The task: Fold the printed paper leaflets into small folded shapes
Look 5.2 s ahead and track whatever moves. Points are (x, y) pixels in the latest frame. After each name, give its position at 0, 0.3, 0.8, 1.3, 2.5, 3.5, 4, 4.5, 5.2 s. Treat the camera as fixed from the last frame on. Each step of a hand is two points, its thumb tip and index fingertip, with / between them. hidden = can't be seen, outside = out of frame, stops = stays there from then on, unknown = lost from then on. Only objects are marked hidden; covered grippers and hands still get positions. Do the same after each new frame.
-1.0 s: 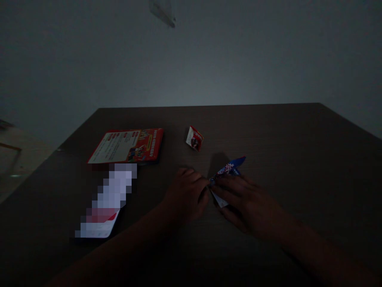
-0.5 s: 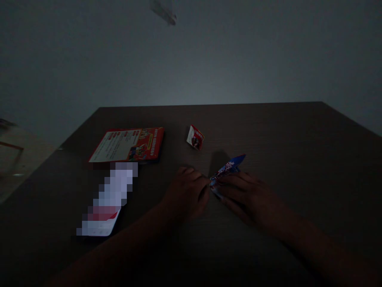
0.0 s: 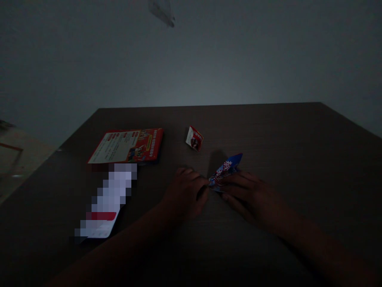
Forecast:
blue and red partly folded leaflet: (224, 172) (224, 173) (225, 172) (225, 173) (229, 168) stops
left hand: (207, 190)/(212, 186) (207, 189)/(211, 186) (207, 190)/(212, 185) (208, 188)/(211, 184) (236, 202)/(228, 179) (233, 205)/(222, 180) (229, 201)/(219, 179) (230, 203)/(223, 180) (231, 202)/(224, 190)
right hand: (227, 197)/(218, 193) (228, 195)/(220, 192) (230, 186)/(228, 189) (231, 181)/(234, 189) (232, 174)/(234, 183) (234, 177)/(237, 185) stops

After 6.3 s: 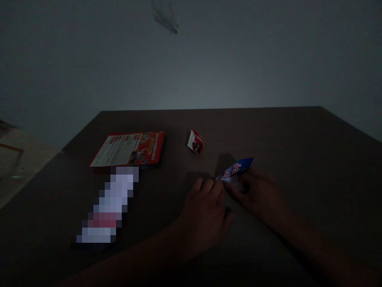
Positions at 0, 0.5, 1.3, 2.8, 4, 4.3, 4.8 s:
blue and red partly folded leaflet: (233, 173) (234, 174) (234, 175) (235, 177) (235, 178) (237, 181) (234, 196)
left hand: (234, 212)/(225, 192) (234, 212)/(226, 191) (233, 211)/(227, 191) (230, 205)/(218, 191) (238, 217)/(233, 193) (234, 212)/(230, 194) (228, 203)/(226, 195)
right hand: (228, 184)/(242, 191) (231, 186)/(245, 193) (235, 189)/(250, 196) (250, 197)/(258, 198) (249, 196)/(257, 195) (247, 179)/(258, 177) (247, 180)/(244, 171)

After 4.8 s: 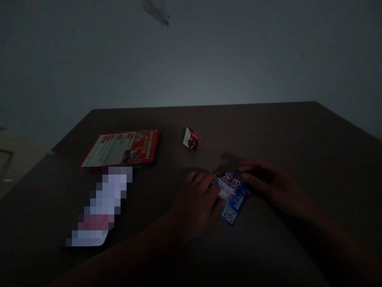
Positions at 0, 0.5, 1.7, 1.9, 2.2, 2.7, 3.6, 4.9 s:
left hand: (224, 201)/(222, 193) (218, 197)/(223, 188) (227, 211)/(226, 189) (229, 214)/(227, 190) (226, 210)/(226, 191) (226, 213)/(227, 191) (227, 213)/(228, 191) (225, 209)/(227, 192)
right hand: (243, 177)/(240, 168) (241, 179)/(235, 173) (239, 205)/(226, 191) stops

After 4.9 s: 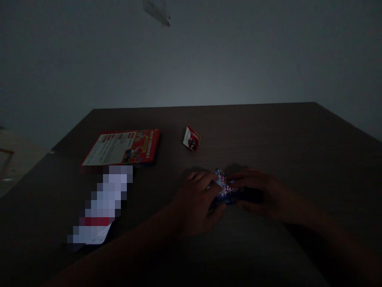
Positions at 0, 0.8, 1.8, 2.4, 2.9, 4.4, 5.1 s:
left hand: (225, 207)/(227, 190) (227, 203)/(225, 192) (223, 195)/(220, 195) (223, 194)/(219, 192) (223, 192)/(213, 191) (221, 191)/(204, 188) (222, 191)/(204, 189)
right hand: (239, 205)/(226, 188) (238, 201)/(226, 191) (231, 194)/(227, 197) (229, 194)/(225, 194) (227, 192)/(223, 188) (227, 190)/(227, 181) (227, 190)/(227, 182)

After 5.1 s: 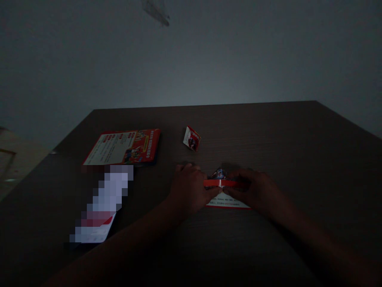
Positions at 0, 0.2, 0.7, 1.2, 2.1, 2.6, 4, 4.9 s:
left hand: (222, 190)/(204, 188) (222, 190)/(204, 188) (222, 189)/(205, 188) (222, 190)/(204, 187) (222, 190)/(204, 188) (222, 190)/(204, 189) (218, 190)/(200, 188) (203, 191)/(189, 190)
right hand: (227, 188)/(227, 181) (227, 189)/(227, 181) (228, 189)/(229, 179) (231, 189)/(231, 178) (237, 189)/(235, 179) (241, 188)/(240, 180) (233, 186)/(232, 177) (233, 187)/(232, 177)

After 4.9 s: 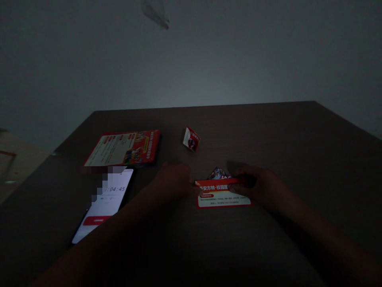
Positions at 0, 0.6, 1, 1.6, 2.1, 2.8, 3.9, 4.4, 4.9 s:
blue and red partly folded leaflet: (222, 190) (220, 187) (229, 189) (229, 187) (227, 177) (220, 167) (229, 196) (225, 189) (223, 185)
left hand: (203, 192)/(189, 190) (198, 191)/(191, 190) (215, 203)/(223, 189) (216, 186)/(220, 182) (216, 183)/(218, 179) (216, 183)/(215, 180) (221, 203)/(222, 193) (218, 196)/(219, 190) (219, 193)/(216, 190)
right hand: (232, 187)/(232, 177) (232, 185)/(229, 180) (232, 178)/(231, 175) (238, 173)/(235, 172) (234, 180)/(231, 176) (240, 171)/(238, 170) (231, 182)/(225, 170) (228, 207)/(221, 187) (232, 198)/(225, 195)

